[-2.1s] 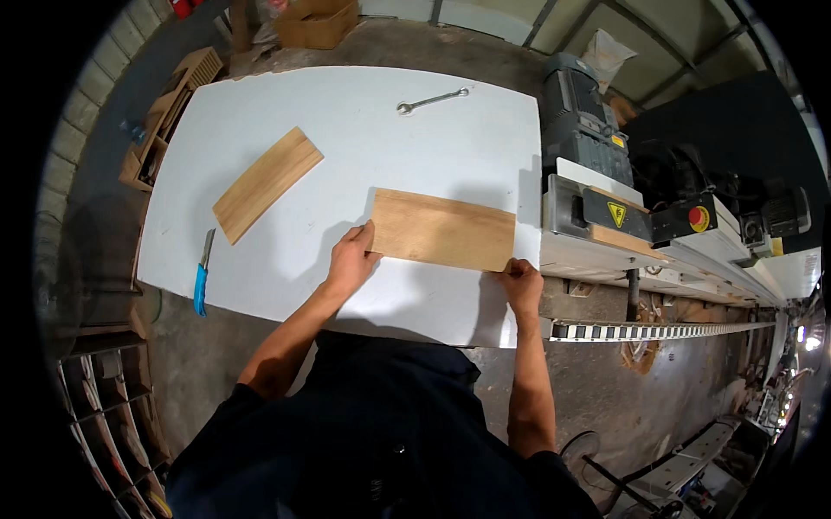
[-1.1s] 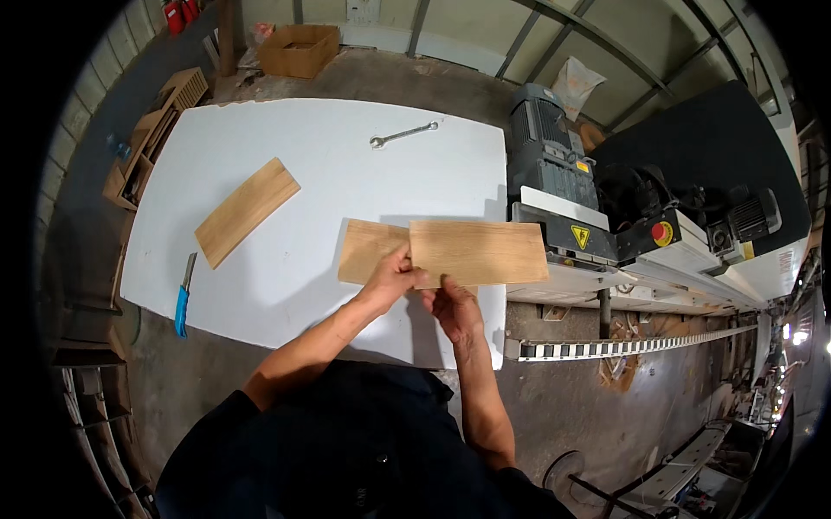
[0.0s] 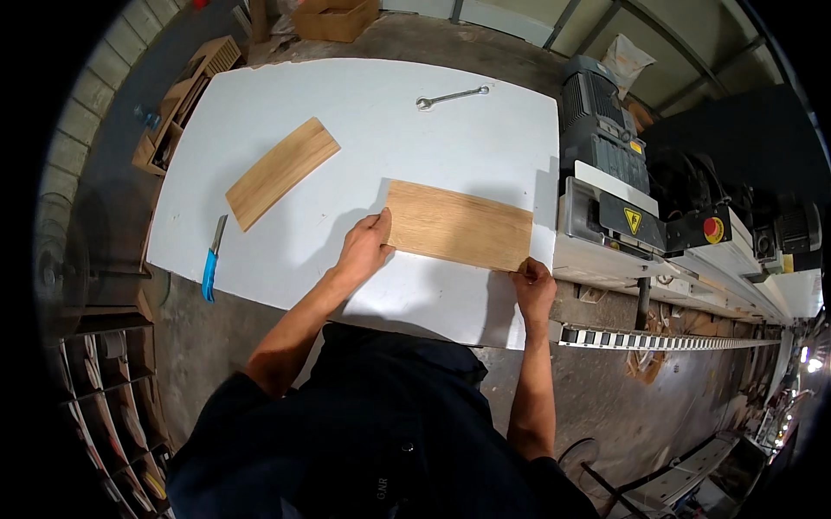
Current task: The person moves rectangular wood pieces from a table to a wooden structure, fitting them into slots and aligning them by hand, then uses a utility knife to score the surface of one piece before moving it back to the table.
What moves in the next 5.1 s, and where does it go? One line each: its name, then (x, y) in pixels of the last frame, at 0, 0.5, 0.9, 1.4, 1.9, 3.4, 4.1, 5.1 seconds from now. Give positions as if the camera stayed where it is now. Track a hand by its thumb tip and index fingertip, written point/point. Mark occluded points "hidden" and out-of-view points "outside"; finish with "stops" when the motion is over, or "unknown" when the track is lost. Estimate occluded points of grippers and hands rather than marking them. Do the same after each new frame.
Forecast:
rectangular wood board: hidden hidden hidden (646, 248) (600, 221) (452, 230) hidden hidden
left hand: (391, 249)/(387, 209) (395, 235)/(381, 205) (389, 228)/(377, 205) (376, 233)/(364, 210) (399, 244)/(398, 222) (403, 222)/(399, 220) (387, 228)/(369, 189) (382, 241)/(379, 199)
right hand: (516, 273)/(527, 260) (524, 257)/(522, 257) (519, 257)/(513, 258) (566, 245)/(555, 253) (588, 231)/(578, 238) (508, 232)/(513, 248) (506, 256)/(539, 224) (509, 270)/(530, 238)

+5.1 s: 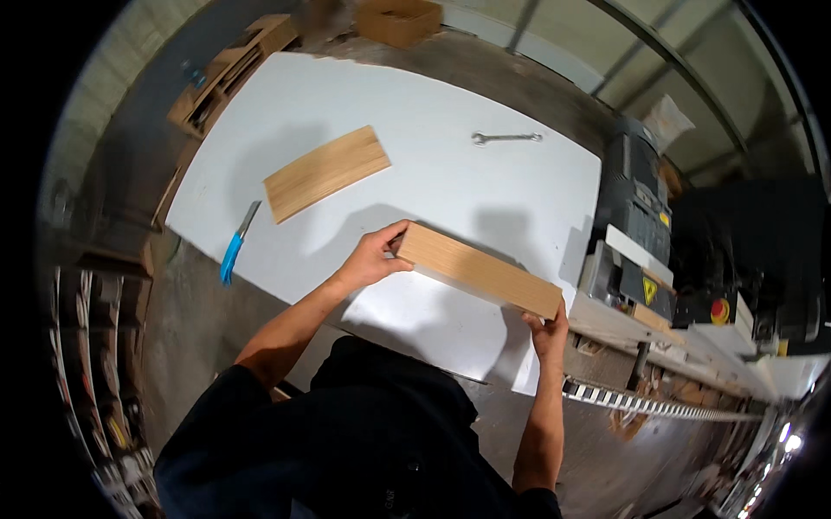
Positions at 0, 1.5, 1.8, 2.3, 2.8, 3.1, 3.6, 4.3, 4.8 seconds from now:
stack of wood boards: (479, 272) outside outside (334, 508) (326, 506) (321, 505) (316, 506) (321, 500) (320, 500)
left hand: (410, 269)/(416, 227) outside outside (359, 514)/(361, 510) (351, 513)/(352, 509) (348, 513)/(349, 509) (348, 515)/(349, 510) outside/(346, 513) (341, 518)/(343, 513)
right hand: (523, 318)/(549, 291) (344, 498)/(341, 491) (330, 499)/(329, 494) (313, 492)/(311, 485) (307, 485)/(311, 479) (302, 483)/(307, 478) (304, 489)/(304, 482) (317, 461)/(316, 460) (334, 472)/(336, 473)

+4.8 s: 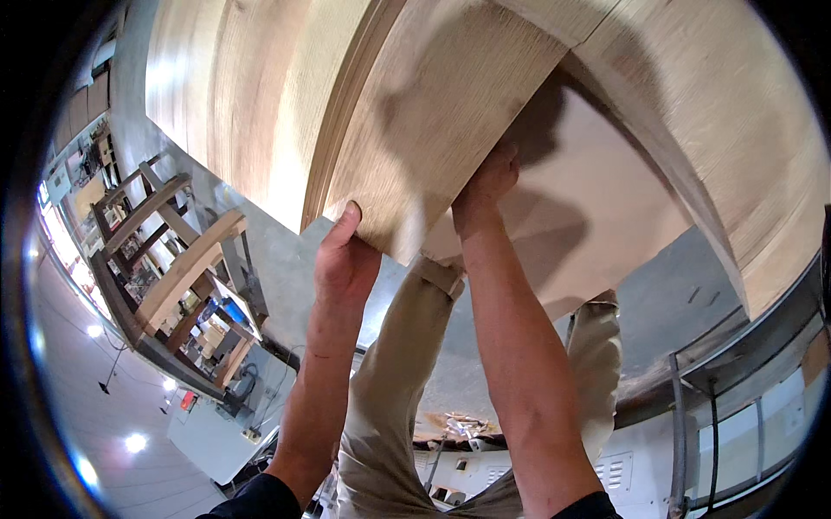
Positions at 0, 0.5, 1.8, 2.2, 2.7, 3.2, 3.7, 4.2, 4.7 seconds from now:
stack of wood boards: (435, 123) (429, 133) (411, 149) (403, 130) (425, 140) stops
left hand: (348, 203)/(363, 184) (349, 201)/(367, 182) (354, 174)/(387, 158) (345, 176)/(369, 151) (422, 353)/(434, 344) (461, 411)/(471, 400) (507, 403)/(513, 400) (698, 497)/(699, 487) outside
right hand: (516, 140)/(496, 128) (503, 159)/(478, 146) (496, 129)/(490, 129) (482, 121)/(490, 120) (568, 188)/(568, 187) (746, 409)/(737, 390) (649, 509)/(653, 498) outside outside/(667, 516)

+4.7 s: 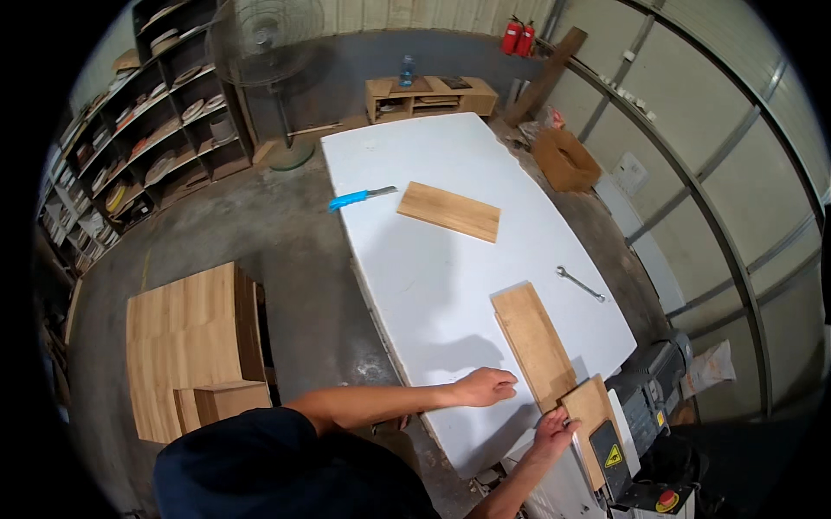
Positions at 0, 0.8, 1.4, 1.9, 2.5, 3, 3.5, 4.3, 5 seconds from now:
light oak wood board: (449, 211) (449, 211) (449, 211) (445, 210) (463, 226) (512, 347) (514, 347) (503, 371) (493, 390)
rectangular wood board: (591, 426) (537, 341) (533, 348) (514, 349) (510, 364) hidden hidden hidden hidden
rectangular wood board: hidden hidden hidden hidden (605, 377) (605, 377) (595, 391) (522, 334) (520, 347)
left hand: (510, 392)/(511, 383) (490, 303)/(493, 296) (496, 319)/(495, 316) (453, 249)/(460, 225) (444, 245)/(464, 211) (478, 353)/(521, 334) (496, 362)/(513, 351) (472, 323)/(479, 300) (475, 333)/(488, 296)
right hand: (580, 422)/(570, 411) (538, 400)/(548, 408) (542, 410)/(540, 409) (535, 418)/(541, 419) (536, 432)/(541, 432) (560, 441)/(548, 433) (555, 420)/(550, 415) (521, 421)/(513, 428) (498, 397)/(489, 396)

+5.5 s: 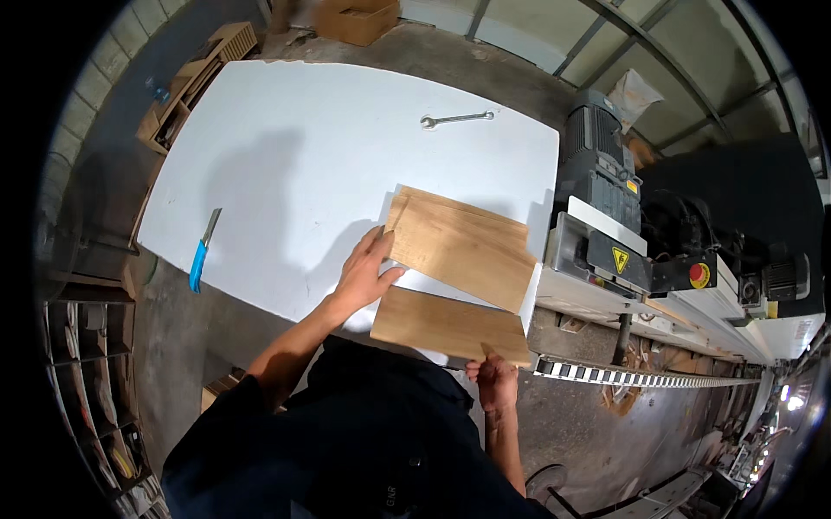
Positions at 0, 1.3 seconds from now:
light oak wood board: (451, 326) (288, 162)
left hand: (399, 273)/(385, 234) (304, 192)/(304, 184)
right hand: (491, 354)/(482, 350) (564, 258)/(556, 270)

